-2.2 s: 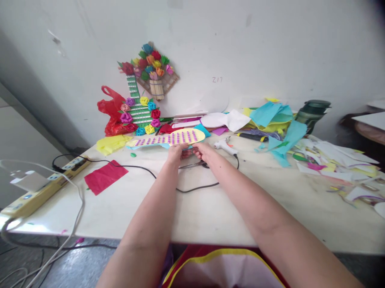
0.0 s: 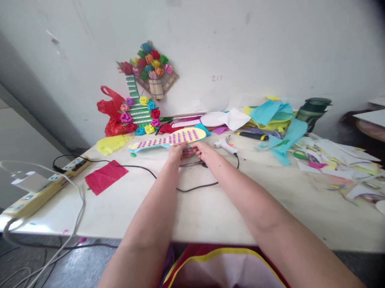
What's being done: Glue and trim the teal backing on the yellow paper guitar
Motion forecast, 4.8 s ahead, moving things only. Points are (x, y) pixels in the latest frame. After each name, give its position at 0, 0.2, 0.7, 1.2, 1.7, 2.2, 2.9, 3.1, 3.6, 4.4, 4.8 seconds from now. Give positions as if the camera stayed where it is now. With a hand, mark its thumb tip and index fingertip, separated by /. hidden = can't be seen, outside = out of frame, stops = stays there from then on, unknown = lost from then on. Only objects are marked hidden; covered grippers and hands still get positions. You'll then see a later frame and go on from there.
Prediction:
white hot glue gun: (224, 145) (224, 145) (224, 145) (224, 145) (224, 145) (224, 145) (224, 145) (224, 145) (223, 142) (222, 139) (219, 126)
right hand: (190, 146)/(193, 146) (192, 146)/(193, 144) (192, 145)/(194, 144) (191, 145)/(192, 146) (190, 145)/(193, 147) (189, 145)/(193, 148) (191, 144)/(193, 147) (191, 144)/(194, 147) (206, 143)/(208, 143) (222, 142)/(228, 137) (213, 137)/(218, 136)

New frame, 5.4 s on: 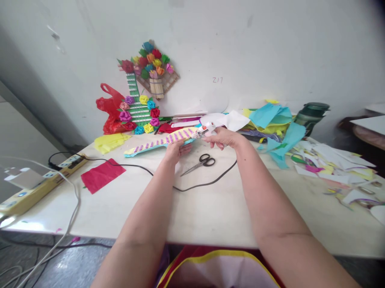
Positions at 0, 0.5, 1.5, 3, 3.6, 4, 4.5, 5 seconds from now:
right hand: (202, 141)/(205, 140) (198, 142)/(205, 142) (201, 141)/(207, 140) (198, 143)/(204, 141) (205, 138)/(209, 139) (203, 140)/(208, 139) (204, 139)/(210, 138) (207, 138)/(213, 137)

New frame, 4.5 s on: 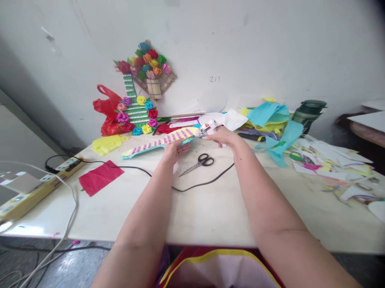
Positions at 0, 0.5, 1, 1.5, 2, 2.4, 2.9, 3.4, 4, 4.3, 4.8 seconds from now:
white hot glue gun: (208, 127) (212, 126) (215, 124) (213, 127) (212, 126) (212, 126) (219, 126) (220, 146) (220, 142) stops
right hand: (203, 139)/(208, 137) (205, 138)/(211, 137) (209, 134)/(216, 135) (206, 137)/(213, 137) (206, 137)/(211, 136) (205, 138)/(211, 137) (215, 135)/(221, 137) (219, 141)/(224, 137) (191, 134)/(193, 144) (191, 138)/(192, 143) (192, 142)/(192, 143)

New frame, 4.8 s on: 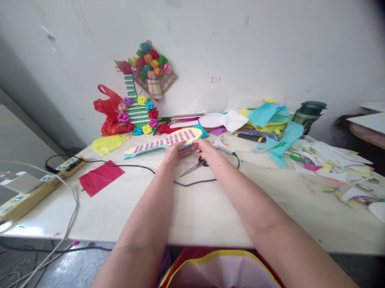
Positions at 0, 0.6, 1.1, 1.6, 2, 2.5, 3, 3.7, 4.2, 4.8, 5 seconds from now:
left hand: (184, 144)/(186, 141) (184, 146)/(186, 140) (183, 146)/(186, 141) (182, 145)/(184, 141) (182, 146)/(184, 142) (179, 146)/(182, 142) (179, 146)/(181, 142) (178, 145)/(180, 142) (177, 144)/(179, 141) stops
right hand: (193, 142)/(193, 143) (198, 136)/(197, 142) (196, 141)/(197, 144) (203, 132)/(198, 143) (198, 140)/(198, 142) (206, 131)/(204, 140) (202, 137)/(203, 140) (202, 134)/(203, 141) stops

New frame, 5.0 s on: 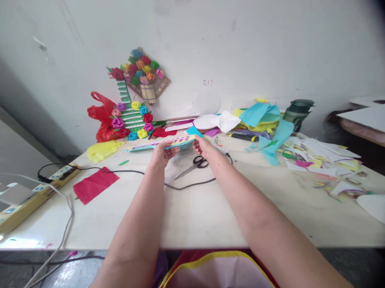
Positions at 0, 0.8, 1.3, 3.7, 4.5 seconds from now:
yellow paper guitar with teal backing: (167, 144) (167, 143) (171, 145) (180, 138) (184, 139)
left hand: (170, 146)/(172, 141) (182, 146)/(180, 141) (170, 141)/(171, 135) (168, 153)/(166, 153) (168, 154)/(166, 154)
right hand: (194, 134)/(195, 142) (186, 143)/(189, 147) (192, 141)/(193, 144) (211, 127)/(206, 127) (216, 123)/(213, 121)

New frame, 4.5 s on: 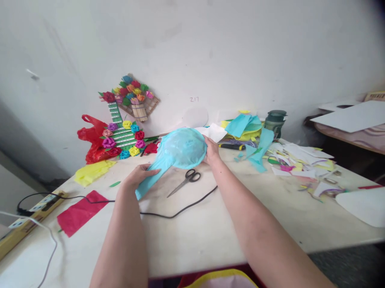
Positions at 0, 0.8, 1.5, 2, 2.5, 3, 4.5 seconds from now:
yellow paper guitar with teal backing: (175, 154) (182, 162) (182, 163) (163, 143) (166, 143) (169, 143) (170, 149)
left hand: (160, 171)/(158, 171) (163, 176)/(161, 176) (161, 177)/(160, 177) (156, 163)/(151, 163) unknown
right hand: (204, 137)/(201, 135) (206, 137)/(205, 137) (204, 139)/(204, 139) (206, 132)/(205, 141) (165, 161)/(165, 163) (164, 156)/(163, 160) (169, 158)/(166, 158)

